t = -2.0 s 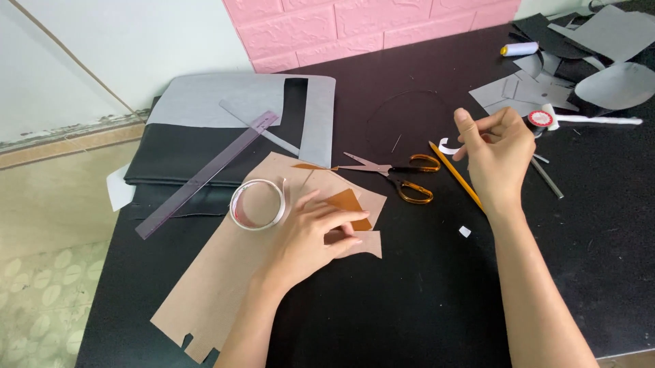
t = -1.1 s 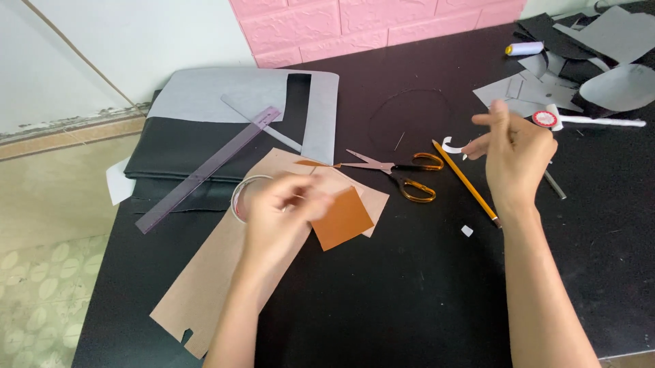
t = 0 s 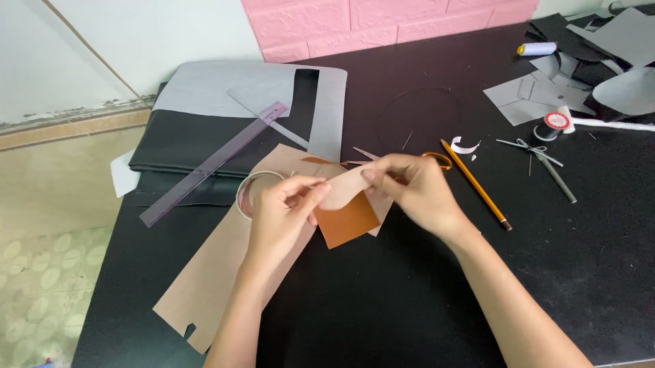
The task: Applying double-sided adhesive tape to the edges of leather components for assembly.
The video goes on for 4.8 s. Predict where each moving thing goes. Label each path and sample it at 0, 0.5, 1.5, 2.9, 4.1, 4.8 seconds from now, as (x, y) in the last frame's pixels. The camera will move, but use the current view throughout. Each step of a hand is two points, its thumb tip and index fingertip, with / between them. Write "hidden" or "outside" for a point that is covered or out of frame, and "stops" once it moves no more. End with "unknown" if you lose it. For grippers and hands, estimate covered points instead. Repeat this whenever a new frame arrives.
roll of white double-sided tape: (261, 194) (261, 194) (303, 160) (304, 177) (295, 176) (287, 172)
small curved beige leather piece: (344, 187) (357, 172) (349, 214) (349, 214) (349, 214) (346, 196)
left hand: (325, 188)/(328, 184) (333, 210)/(335, 196) (326, 187)/(314, 186) (332, 198)/(323, 189) (317, 193)/(320, 183) (304, 194)/(316, 166)
right hand: (366, 175)/(359, 174) (380, 157)/(380, 154) (349, 181)/(345, 155) (360, 172)/(355, 158) (380, 189)/(376, 180) (354, 179)/(353, 173)

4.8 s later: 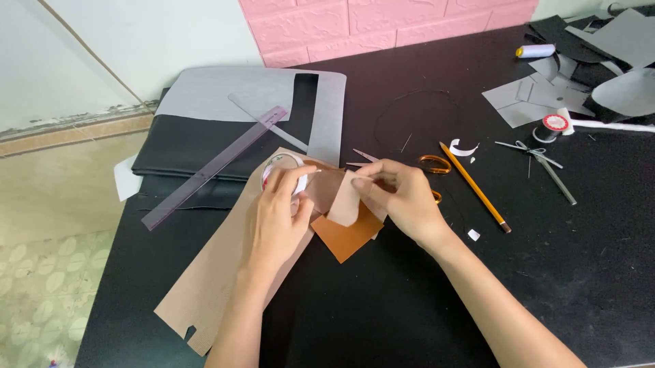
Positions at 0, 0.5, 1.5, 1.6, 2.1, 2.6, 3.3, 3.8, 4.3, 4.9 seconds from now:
roll of white double-sided tape: (286, 177) (315, 205) (287, 199) (284, 200) (301, 217) (293, 237) (307, 232) (315, 229) (304, 228) (309, 227)
small curved beige leather piece: (345, 200) (344, 186) (330, 212) (330, 212) (332, 221) (318, 251) (336, 209) (363, 193) (351, 202) (344, 205)
left hand: (303, 198)/(315, 170) (340, 196)/(338, 193) (315, 184)/(313, 181) (322, 188)/(319, 184) (300, 173)/(306, 170) (294, 169)/(298, 168) (302, 190)/(305, 190) (336, 196)/(339, 191) (339, 196)/(341, 187) (342, 196)/(336, 181)
right hand: (353, 183)/(352, 177) (350, 184)/(347, 178) (341, 191)/(337, 187) (343, 190)/(338, 189) (339, 192)/(331, 198) (312, 228)/(312, 225) (343, 182)/(339, 183) (366, 170)/(362, 169) (348, 184)/(342, 182) (344, 187)/(335, 180)

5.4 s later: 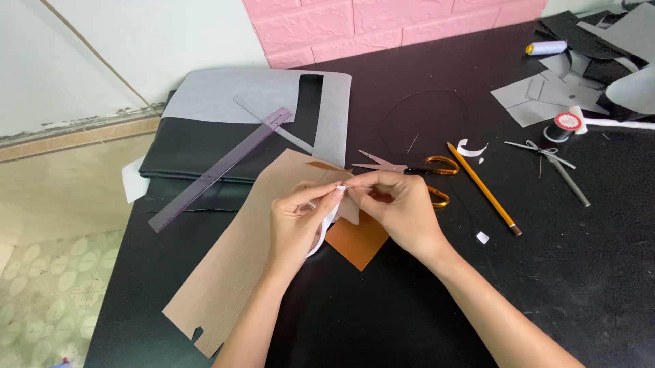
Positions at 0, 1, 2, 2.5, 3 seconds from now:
small curved beige leather piece: (348, 206) (354, 208) (361, 200) (364, 197) (359, 193)
left hand: (343, 196)/(339, 182) (345, 202)/(338, 174) (348, 211)/(351, 198) (348, 212)/(340, 179) (338, 209)/(338, 187)
right hand: (348, 192)/(340, 181) (358, 184)/(355, 185) (369, 173)/(367, 174) (376, 165)/(373, 168) (371, 166)/(370, 167)

